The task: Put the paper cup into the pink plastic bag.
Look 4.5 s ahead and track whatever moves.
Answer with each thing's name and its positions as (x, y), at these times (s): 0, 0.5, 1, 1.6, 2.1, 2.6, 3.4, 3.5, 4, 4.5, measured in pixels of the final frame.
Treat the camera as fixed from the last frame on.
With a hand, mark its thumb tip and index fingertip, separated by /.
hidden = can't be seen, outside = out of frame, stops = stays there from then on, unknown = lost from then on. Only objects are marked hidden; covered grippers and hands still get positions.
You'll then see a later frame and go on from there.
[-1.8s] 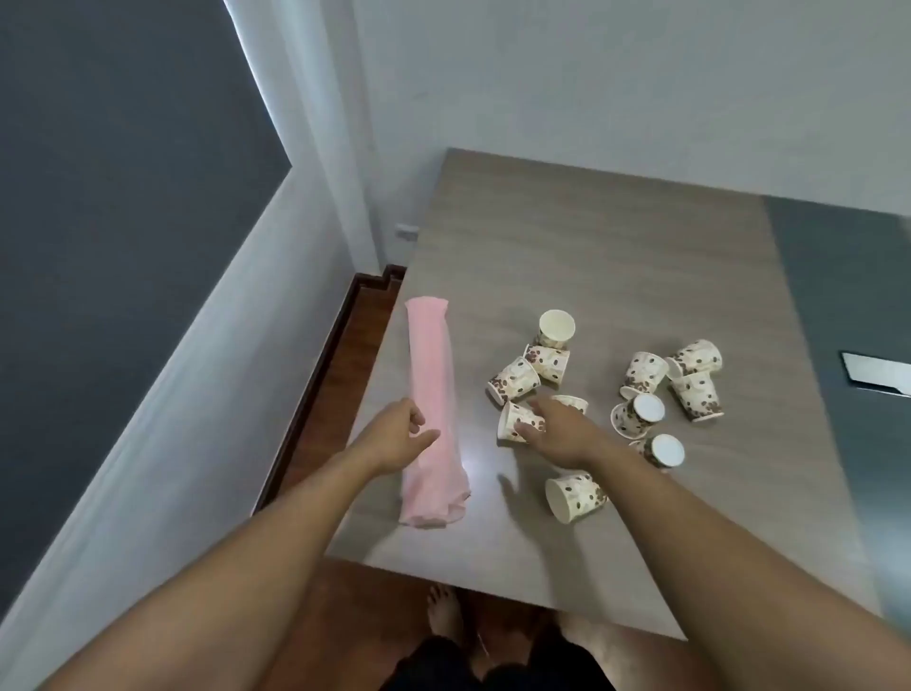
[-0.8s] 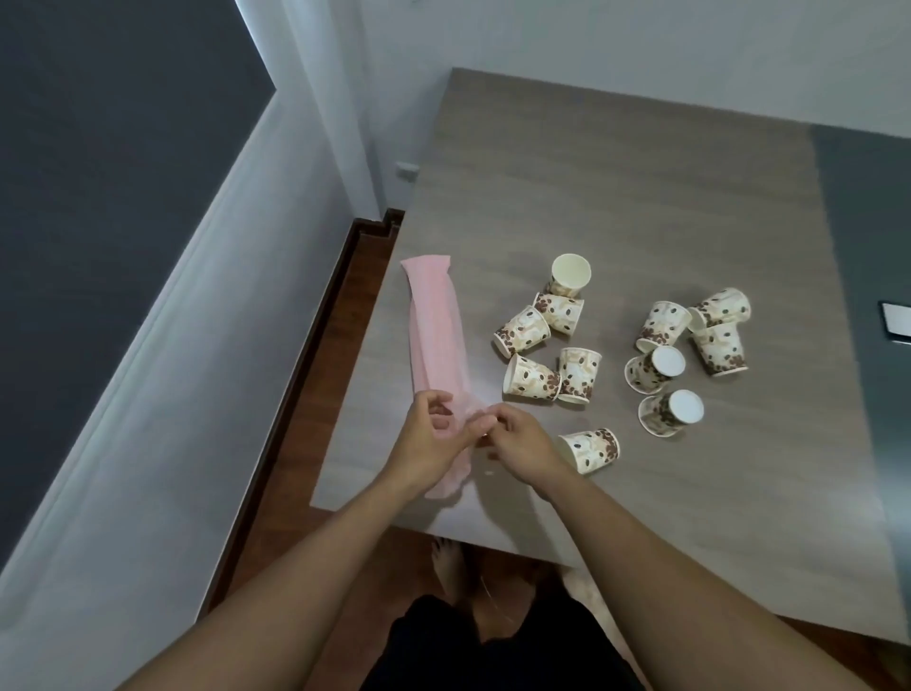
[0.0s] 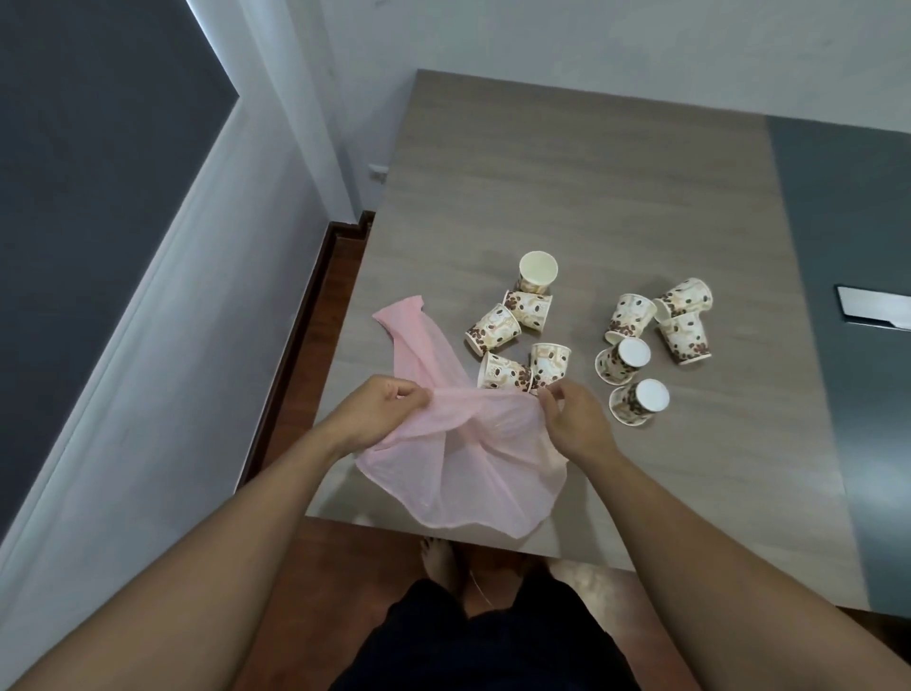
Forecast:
pink plastic bag: (455, 435) (430, 440) (456, 417) (469, 425) (485, 438) (562, 469) (574, 444) (569, 450) (569, 453) (559, 455)
patterned paper cup: (548, 443) (542, 437) (500, 431) hidden hidden (577, 446) (577, 445) (577, 445) (577, 440) hidden
patterned paper cup: (639, 400) (639, 400) (639, 400) (639, 400) (635, 406) (581, 434) (579, 460) (589, 456) (597, 458) (607, 464)
patterned paper cup: (623, 359) (623, 359) (623, 359) (623, 359) (623, 359) (623, 359) (619, 365) (612, 361) (605, 376) (545, 446)
left hand: (431, 392)/(416, 426) (410, 379)/(425, 400) (458, 351)/(479, 367) (453, 380)/(476, 386) (485, 392)/(469, 408) (546, 389)/(543, 434) (549, 421)/(557, 394) (541, 427)/(550, 396) (537, 403)/(555, 412) (554, 381)/(563, 400)
right hand: (538, 387)/(543, 401) (526, 436)/(563, 423) (477, 398)/(475, 408) (573, 381)/(570, 393) (638, 423)/(656, 399) (607, 403)/(601, 427) (630, 355)/(621, 350) (637, 363)/(629, 338) (639, 355)/(643, 350) (561, 439)/(549, 439)

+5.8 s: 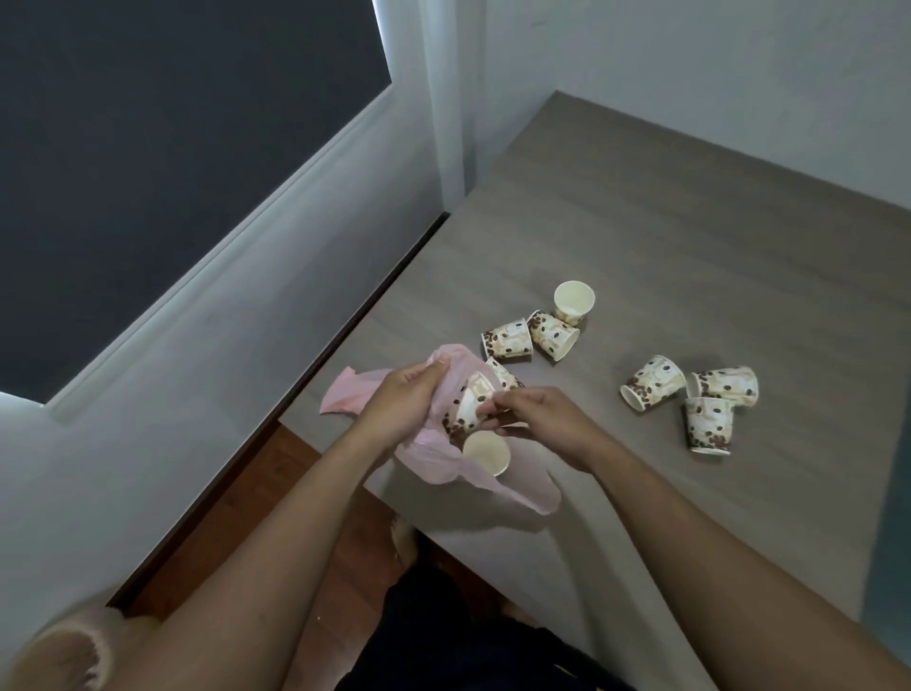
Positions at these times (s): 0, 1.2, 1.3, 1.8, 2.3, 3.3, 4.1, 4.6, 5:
pink plastic bag: (438, 435) (366, 365) (363, 362) (365, 363) (380, 349) (399, 349) (420, 329) (435, 327) (440, 323)
patterned paper cup: (485, 454) (402, 383) (399, 381) (405, 368) hidden hidden hidden hidden hidden
patterned paper cup: (503, 375) (491, 386) (492, 394) (458, 336) (431, 356) hidden hidden hidden hidden
patterned paper cup: (507, 341) (507, 341) (507, 341) (507, 341) (507, 341) (477, 321) (455, 340) (457, 340) hidden
patterned paper cup: (552, 335) (552, 335) (552, 335) (552, 335) (552, 335) hidden (558, 334) (559, 332) (475, 361)
left hand: (446, 354)/(463, 371) (380, 302)/(397, 324) (380, 301)/(393, 320) (399, 271)/(415, 279) (417, 272)/(432, 291) (405, 260)/(422, 274) (449, 256)/(466, 267) (425, 255)/(441, 270) (466, 250)/(481, 263)
right hand: (500, 397)/(484, 415) (484, 407)/(505, 380) (486, 414)/(509, 389) (455, 347)/(469, 351) (439, 325)/(432, 345) (512, 289)/(491, 309) (568, 313)/(557, 313) (581, 313)/(562, 323) (465, 315)/(453, 338)

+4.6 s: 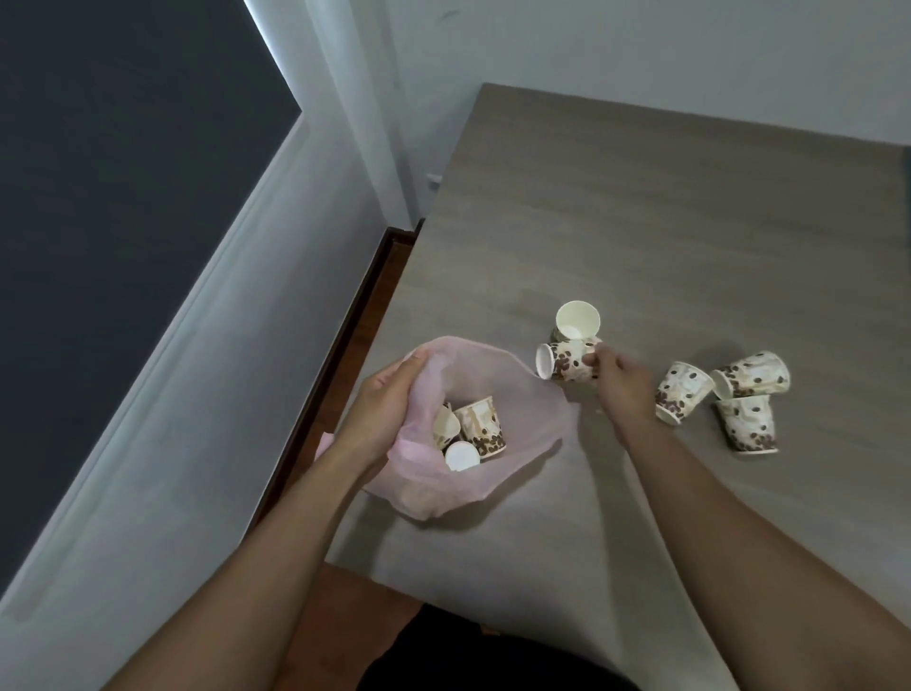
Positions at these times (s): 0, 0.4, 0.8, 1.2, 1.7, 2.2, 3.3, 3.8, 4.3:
pink plastic bag: (458, 430) (465, 427) (512, 391) (506, 405) (530, 410) (518, 412) (590, 411) (578, 405) (554, 404)
patterned paper cup: (568, 360) (499, 436) (533, 415) (542, 416) (560, 418) (560, 414) (595, 419) (597, 415) hidden
patterned paper cup: (576, 322) (576, 322) (576, 322) (576, 322) (576, 322) (586, 330) (581, 379) (569, 375) hidden
patterned paper cup: (682, 392) (682, 392) (682, 392) (682, 392) (682, 392) (682, 392) (670, 395) (641, 396) (570, 410)
left hand: (424, 349)/(445, 357) (475, 336)/(491, 340) (472, 300)/(510, 317) (480, 311)/(507, 332) (502, 306)/(521, 325) (472, 323)/(492, 336) (594, 296)/(609, 318) (562, 289)/(580, 310) (562, 296)/(590, 327)
right hand: (599, 349)/(580, 362) (484, 398)/(480, 431) (455, 438)/(482, 468) (563, 440)/(586, 424) (600, 371)/(593, 386) (581, 335)/(571, 352) (693, 351)/(685, 355) (673, 393)/(679, 400) (588, 401)/(584, 415)

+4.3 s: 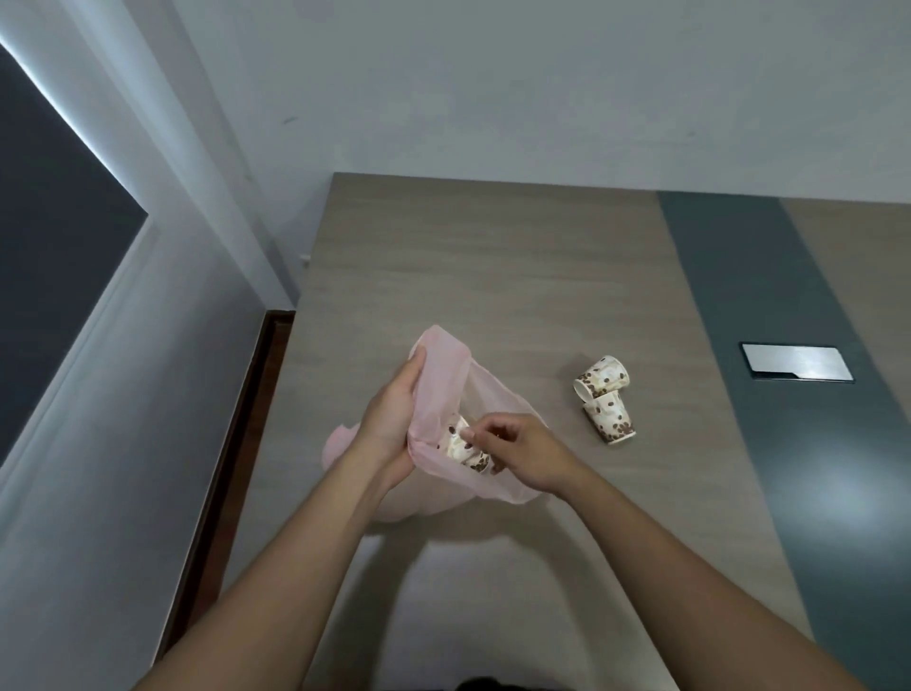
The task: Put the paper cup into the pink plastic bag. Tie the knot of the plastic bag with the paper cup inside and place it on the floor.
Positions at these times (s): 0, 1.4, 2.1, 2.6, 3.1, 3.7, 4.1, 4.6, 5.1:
pink plastic bag: (438, 442) (536, 473) (524, 452) (515, 455) (531, 464) (531, 465) (523, 462) (506, 459) (464, 411)
patterned paper cup: (465, 445) (491, 499) (493, 482) (493, 487) (493, 492) (495, 493) hidden hidden hidden
patterned paper cup: (609, 417) (606, 415) (562, 407) (486, 477) hidden hidden hidden hidden hidden
patterned paper cup: (602, 378) (602, 378) (602, 378) (602, 378) (605, 409) (574, 401) (482, 458) (480, 484) hidden
left hand: (422, 347)/(454, 368) (469, 417)/(477, 413) (455, 389)/(466, 389) (463, 400)/(469, 396) (465, 420)/(475, 415) (457, 420)/(466, 415) (476, 403)/(480, 401) (408, 370)/(435, 362) (305, 328)/(314, 330)
right hand: (468, 432)/(469, 445) (612, 424)/(613, 392) (592, 393)/(591, 406) (498, 498)/(475, 490) (609, 385)/(601, 382) (620, 377)/(615, 398) (531, 421)/(515, 451) (504, 402)/(496, 431) (545, 449)/(537, 383)

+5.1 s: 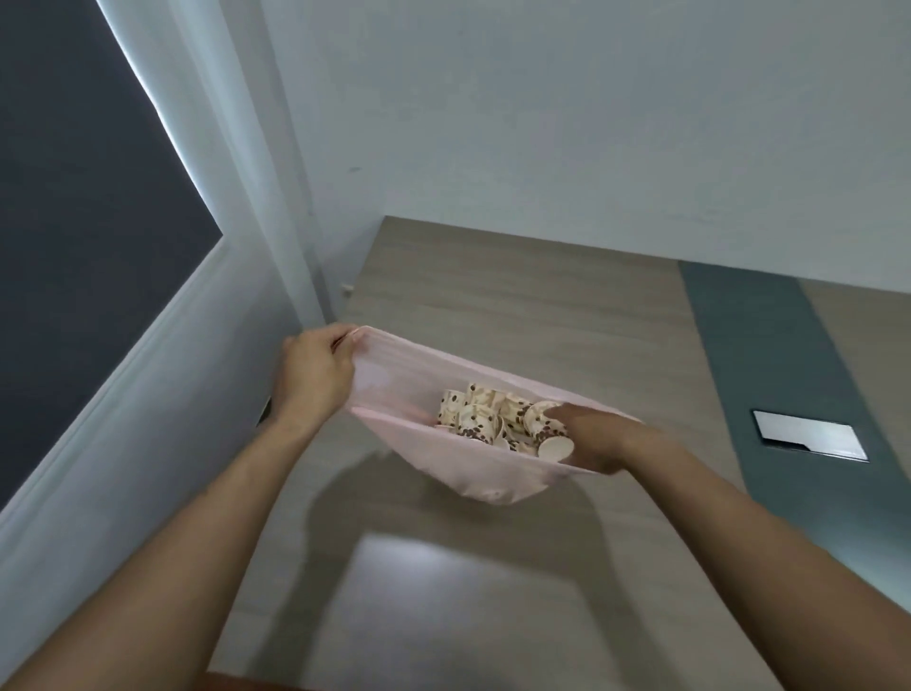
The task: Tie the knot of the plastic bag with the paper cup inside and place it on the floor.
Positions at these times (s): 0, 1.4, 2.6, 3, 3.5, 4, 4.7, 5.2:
pink plastic bag: (477, 425) (437, 417) (441, 426) (420, 439) (434, 451) (435, 439) (376, 476) (397, 458)
left hand: (354, 333)/(360, 336) (317, 320)/(321, 339) (312, 296)/(307, 325) (461, 393)/(462, 323) (465, 376)/(423, 409) (389, 310)/(409, 306) (392, 337)/(428, 344) (325, 296)/(386, 353)
right hand: (547, 470)/(546, 412) (556, 399)/(575, 401) (606, 356)/(599, 366) (550, 313)/(549, 346) (499, 311)/(516, 312) (546, 342)/(521, 364) (385, 380)/(418, 412) (509, 330)/(486, 374)

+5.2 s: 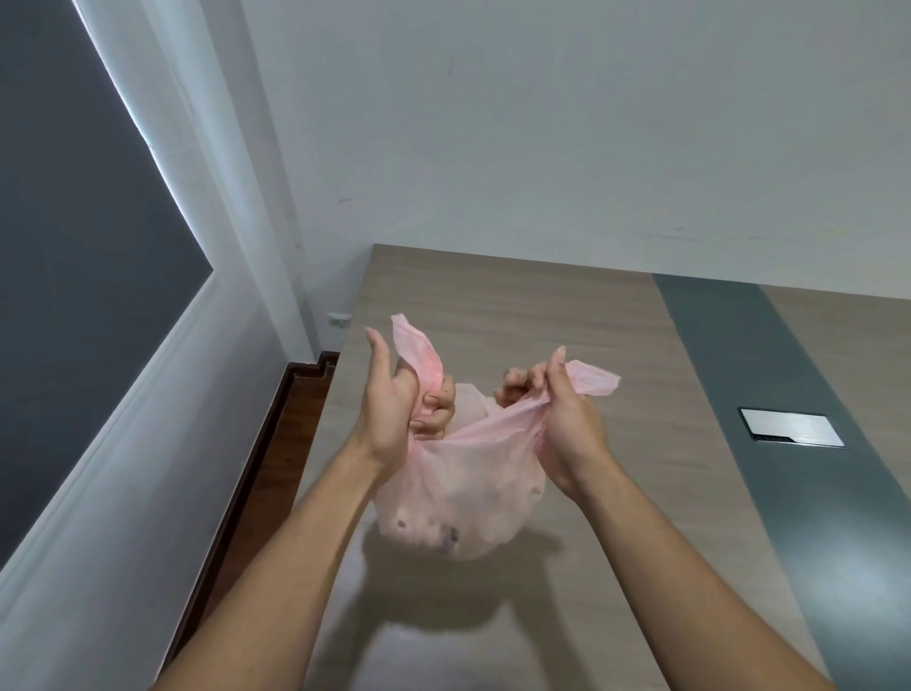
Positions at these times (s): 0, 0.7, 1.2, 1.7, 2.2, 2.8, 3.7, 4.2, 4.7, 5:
pink plastic bag: (463, 477) (466, 513) (465, 508) (463, 505) (448, 529) (446, 532) (447, 549) (459, 507) (449, 539) (444, 541)
left hand: (382, 326)/(443, 377) (482, 402)/(503, 397) (465, 380)/(480, 365) (468, 383)/(483, 365) (458, 387)/(469, 406) (465, 393)/(453, 428) (450, 425)/(463, 456) (422, 456)/(424, 479) (412, 473)/(423, 490) (470, 525)/(456, 493)
right hand: (554, 348)/(539, 390) (473, 446)/(464, 463) (498, 367)/(486, 427) (481, 414)/(485, 437) (468, 471)/(469, 451) (471, 470)/(448, 494) (490, 448)/(476, 459) (514, 487)/(497, 486) (528, 500)/(514, 518) (512, 495)/(498, 512)

